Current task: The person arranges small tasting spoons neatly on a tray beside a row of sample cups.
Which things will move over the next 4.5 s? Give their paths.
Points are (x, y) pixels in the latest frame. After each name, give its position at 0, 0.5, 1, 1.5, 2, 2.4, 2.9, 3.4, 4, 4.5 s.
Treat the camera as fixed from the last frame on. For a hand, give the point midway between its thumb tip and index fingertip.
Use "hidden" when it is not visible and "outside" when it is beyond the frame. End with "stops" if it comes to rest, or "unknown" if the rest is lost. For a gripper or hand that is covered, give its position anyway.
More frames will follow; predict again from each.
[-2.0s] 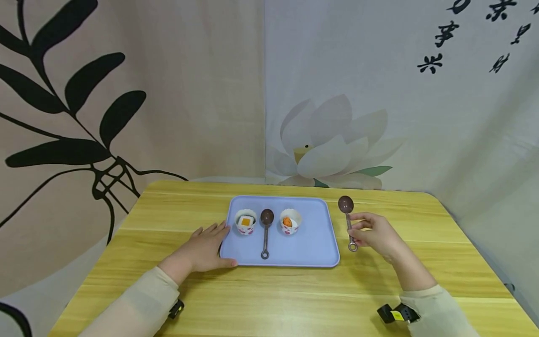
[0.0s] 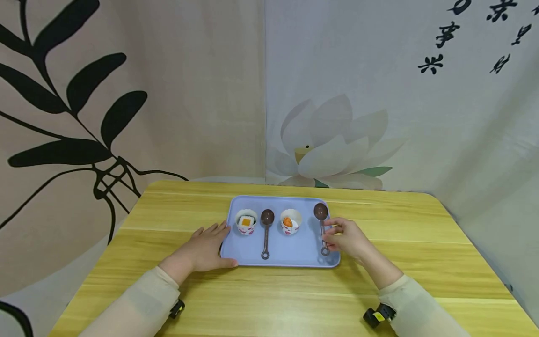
brown measuring spoon: (323, 227) (319, 230) (316, 231) (314, 233) stops
right hand: (318, 230) (313, 233) (311, 235) (310, 236) stops

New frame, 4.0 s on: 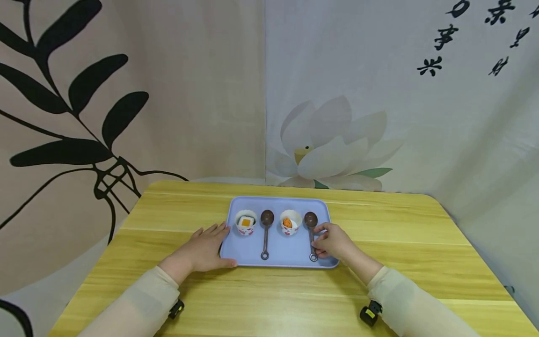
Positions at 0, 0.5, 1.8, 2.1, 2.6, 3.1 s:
right hand: (308, 240) (307, 239) (316, 238) (322, 237) (333, 233) unknown

